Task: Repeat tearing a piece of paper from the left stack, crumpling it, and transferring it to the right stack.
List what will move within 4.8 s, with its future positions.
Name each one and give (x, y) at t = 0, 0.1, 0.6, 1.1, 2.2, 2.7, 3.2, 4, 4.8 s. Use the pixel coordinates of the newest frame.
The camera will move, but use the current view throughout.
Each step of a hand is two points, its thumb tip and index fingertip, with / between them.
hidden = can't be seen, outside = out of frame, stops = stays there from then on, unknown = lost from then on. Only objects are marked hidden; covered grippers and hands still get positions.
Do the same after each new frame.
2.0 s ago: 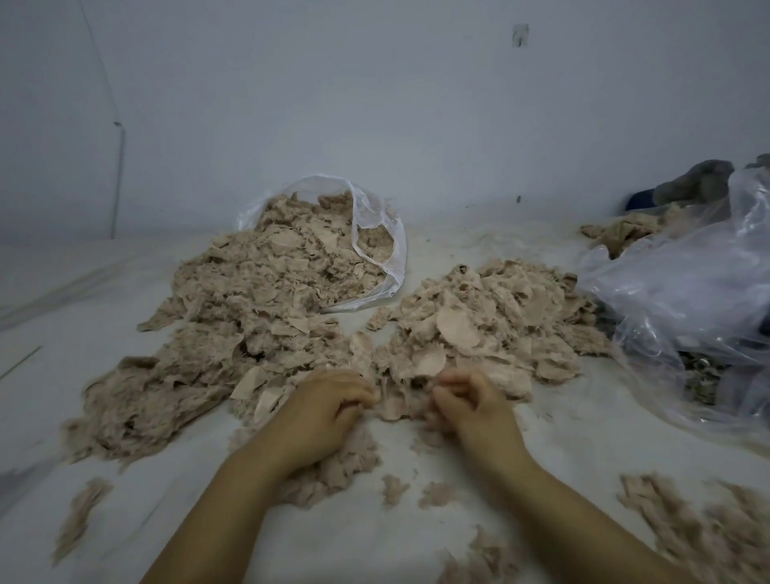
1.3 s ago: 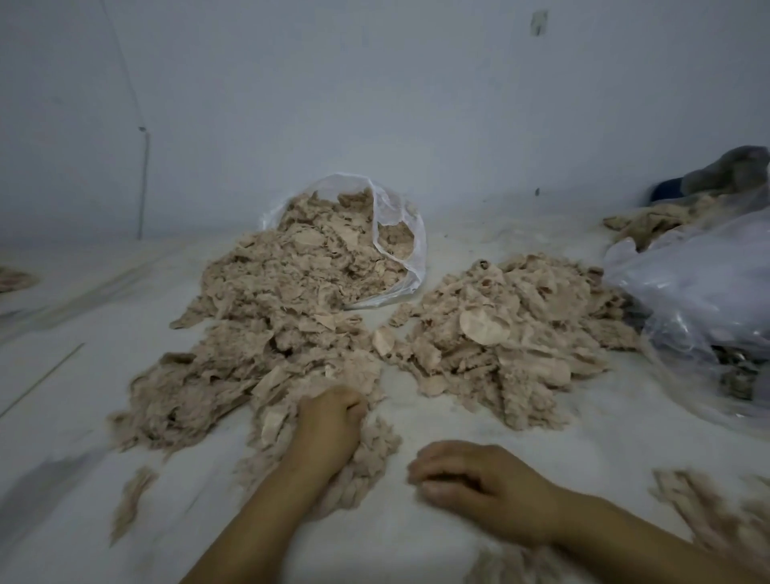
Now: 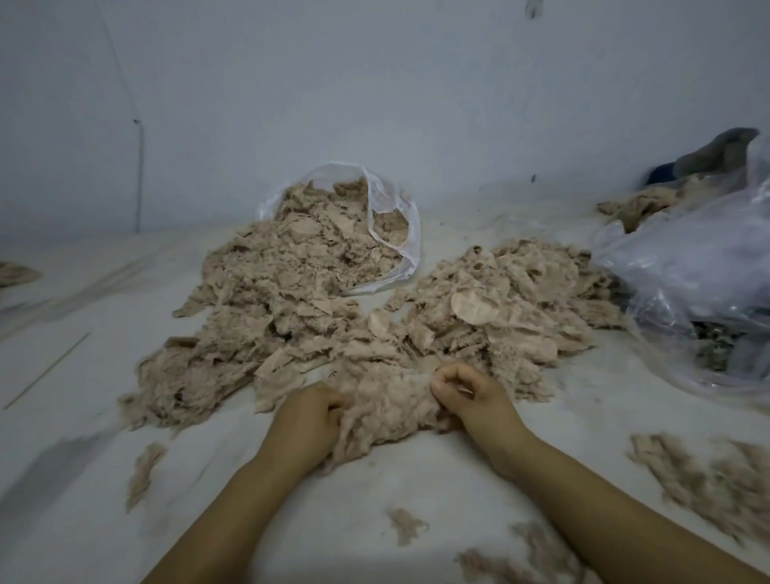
matted beige paper wad: (380, 409) (386, 407) (417, 403) (415, 392) (312, 399) stops
long beige paper scrap: hidden hidden hidden hidden (432, 400) (436, 400) (436, 409) (479, 321) (476, 330)
left hand: (335, 401)/(344, 411) (347, 383)/(361, 376) (402, 401)/(411, 376) (415, 412)/(404, 349) (395, 389)/(413, 398) (436, 379)/(440, 388) (445, 379)/(451, 380) (424, 379)/(430, 373) (423, 370)/(424, 396)
right hand: (430, 387)/(433, 394) (433, 385)/(436, 391) (424, 389)/(434, 394) (450, 370)/(461, 381) (448, 377)/(458, 382) (456, 370)/(465, 374) (452, 369)/(460, 371) (483, 329)/(469, 326) (441, 385)/(444, 395)

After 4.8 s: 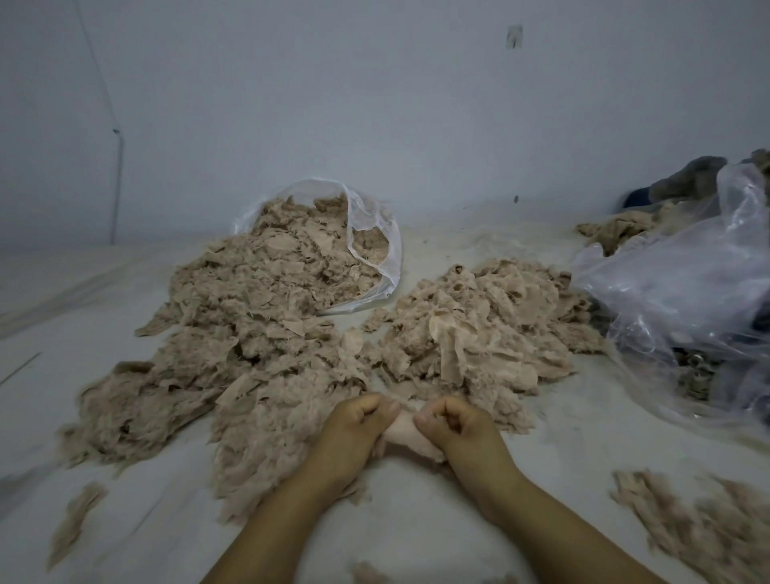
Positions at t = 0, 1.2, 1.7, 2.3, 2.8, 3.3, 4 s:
frayed beige paper scrap: (410, 434) (422, 428) (412, 450) (420, 456) (489, 400) stops
thin beige paper scrap: hidden hidden hidden hidden (337, 467) (353, 445) (387, 441)
left hand: (396, 400)/(396, 429) (397, 399)/(400, 424) (408, 412)/(409, 426) (397, 400)/(398, 422) (355, 394)/(371, 374) (342, 406)/(334, 432) (395, 405)/(376, 436)
right hand: (414, 416)/(417, 428) (421, 408)/(428, 414) (405, 431)/(413, 423) (407, 426)/(416, 432) (387, 456)/(384, 451) (399, 428)/(404, 439) (392, 431)/(396, 437)

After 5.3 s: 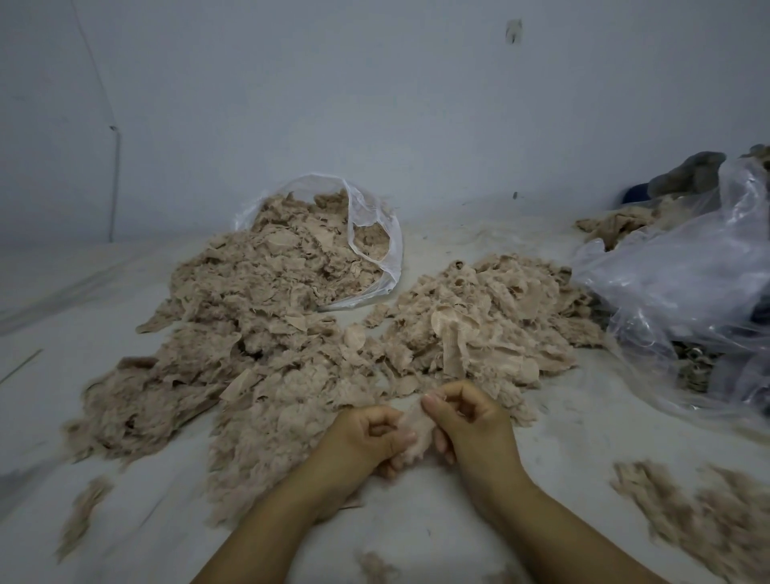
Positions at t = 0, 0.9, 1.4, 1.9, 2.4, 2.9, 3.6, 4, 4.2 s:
matted beige paper wad: (265, 440) (265, 440) (264, 415) (256, 420) (252, 431) stops
thin beige paper scrap: (415, 431) (456, 329) (444, 322) hidden hidden hidden hidden hidden hidden
heap of torn beige paper: (488, 329) (488, 329) (486, 313) (490, 314) (490, 325) stops
rounded beige paper scrap: hidden hidden hidden hidden (376, 363) (418, 355) (436, 390) (414, 408) (423, 404)
left hand: (418, 437)/(419, 427) (404, 428)/(407, 433) (358, 375)/(335, 376) (355, 373)/(341, 374) (345, 350)/(350, 359) (388, 350)/(399, 355) (438, 374)/(427, 348) (396, 381)/(405, 391) (400, 389)/(408, 403)
right hand: (423, 399)/(425, 406) (462, 381)/(450, 377) (436, 363)/(438, 370) (393, 323)/(391, 317) (385, 360)/(386, 358) (464, 353)/(454, 346) (435, 379)/(444, 388) (414, 397)/(412, 399) (430, 380)/(421, 388)

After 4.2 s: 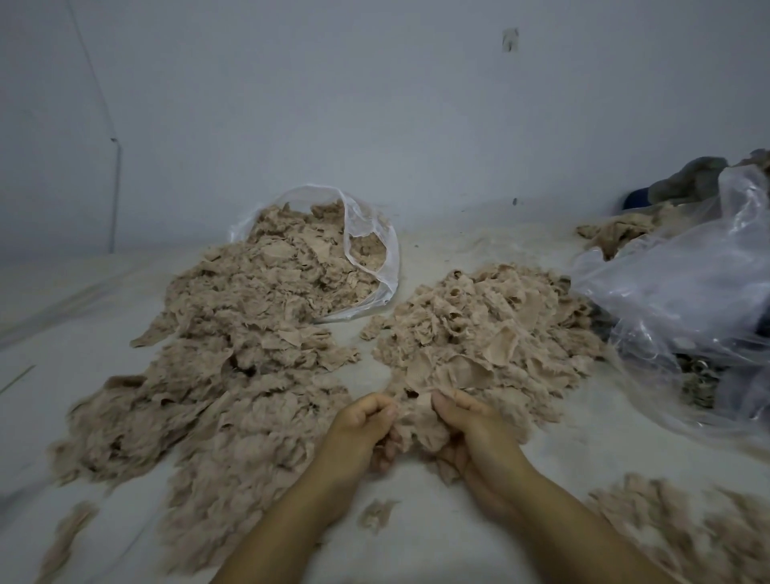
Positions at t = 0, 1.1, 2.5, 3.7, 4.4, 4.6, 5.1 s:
matted beige paper wad: (241, 464) (241, 464) (241, 464) (305, 489) (301, 513) stops
rounded beige paper scrap: (417, 424) (423, 416) (448, 405) hidden hidden hidden hidden
wrinkled beige paper scrap: hidden hidden hidden (360, 461) (377, 443) (404, 431) hidden
left hand: (393, 408)/(402, 423) (396, 404)/(402, 417) (392, 453)/(391, 479) (325, 406)/(329, 420) (352, 418)/(337, 453) (360, 425)/(359, 435) (337, 451)/(349, 437)
right hand: (425, 399)/(415, 407) (421, 408)/(420, 406) (445, 409)/(453, 392) (374, 435)/(385, 445) (387, 421)/(396, 436) (399, 411)/(410, 420) (366, 446)/(363, 434)

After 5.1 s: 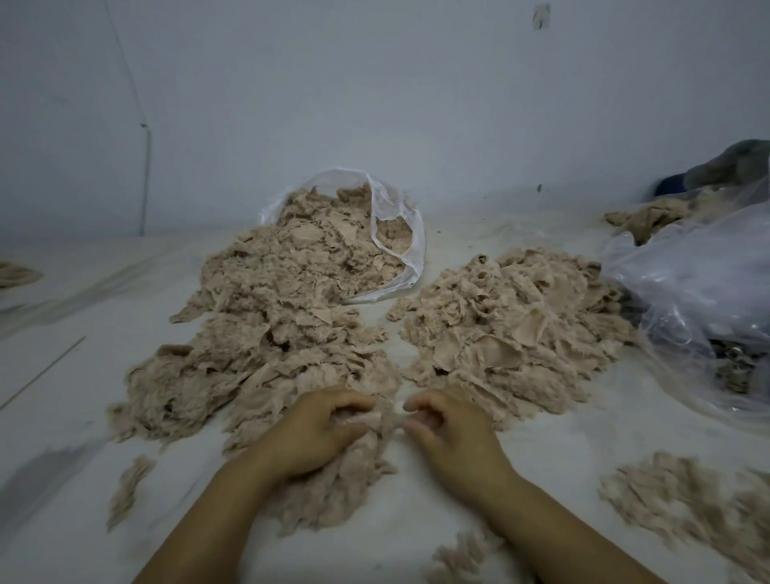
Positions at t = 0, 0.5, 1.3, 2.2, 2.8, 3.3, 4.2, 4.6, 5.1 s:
matted beige paper wad: (339, 476) (361, 460) (371, 470) (370, 476) (369, 495) (370, 486) (368, 490) (372, 470) (371, 487)
small beige paper scrap: hidden hidden (418, 395) (429, 398) (443, 396) hidden hidden hidden hidden
creased beige paper scrap: hidden hidden hidden hidden hidden (393, 449) (409, 434) (413, 423) (433, 401)
left hand: (371, 421)/(382, 408) (365, 382)/(371, 398) (400, 389)/(402, 405) (412, 388)/(403, 403) (422, 428)/(417, 420) (406, 398)/(404, 394) (418, 412)/(415, 418) (384, 383)/(375, 395) (420, 427)/(413, 428)
right hand: (400, 417)/(397, 406) (436, 407)/(436, 408) (412, 403)/(417, 410) (434, 380)/(448, 387) (419, 400)/(423, 401) (408, 396)/(419, 397) (413, 407)/(418, 419) (418, 398)/(431, 406) (433, 390)/(444, 379)

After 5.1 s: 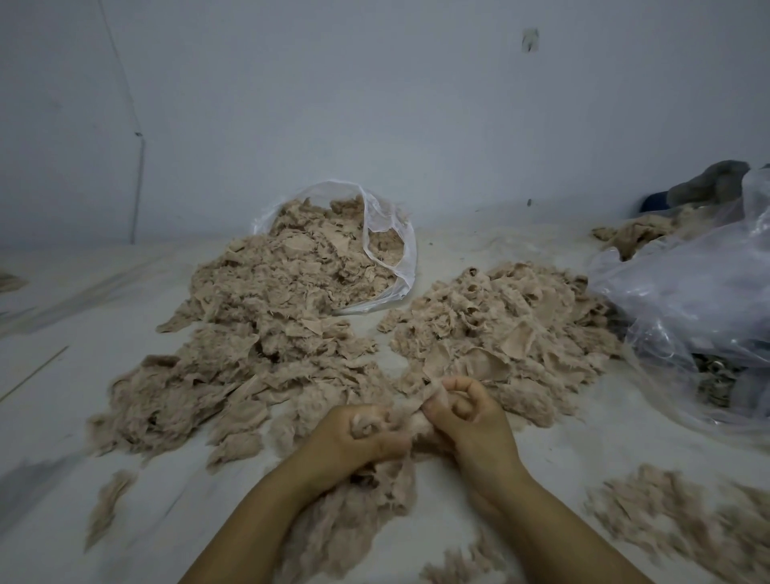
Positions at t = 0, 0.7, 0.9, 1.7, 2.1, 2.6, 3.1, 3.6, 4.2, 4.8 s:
matted beige paper wad: (359, 500) (355, 481) (364, 466) (338, 472) (347, 496) (351, 491) (354, 491) (355, 496) (346, 481) (363, 496)
creased beige paper scrap: (421, 412) (457, 388) (457, 388) (457, 388) (457, 388) (457, 388) (457, 388) (457, 388) hidden hidden
folded beige paper scrap: hidden hidden hidden (413, 442) (419, 447) (401, 421) (394, 436) (398, 448) (423, 426) (463, 380)
left hand: (409, 438)/(401, 440) (378, 388)/(384, 400) (363, 389)/(359, 413) (349, 399)/(356, 393) (405, 415)/(401, 407) (381, 397)/(387, 420) (383, 402)/(380, 412) (393, 406)/(401, 421) (356, 391)/(356, 419) (382, 396)/(393, 402)
right hand: (422, 402)/(433, 390) (385, 453)/(389, 433) (424, 412)/(421, 417) (416, 428)/(424, 431) (398, 425)/(403, 432) (413, 402)/(429, 425) (401, 426)/(412, 425) (394, 426)/(398, 430) (439, 407)/(436, 404) (381, 442)/(391, 446)

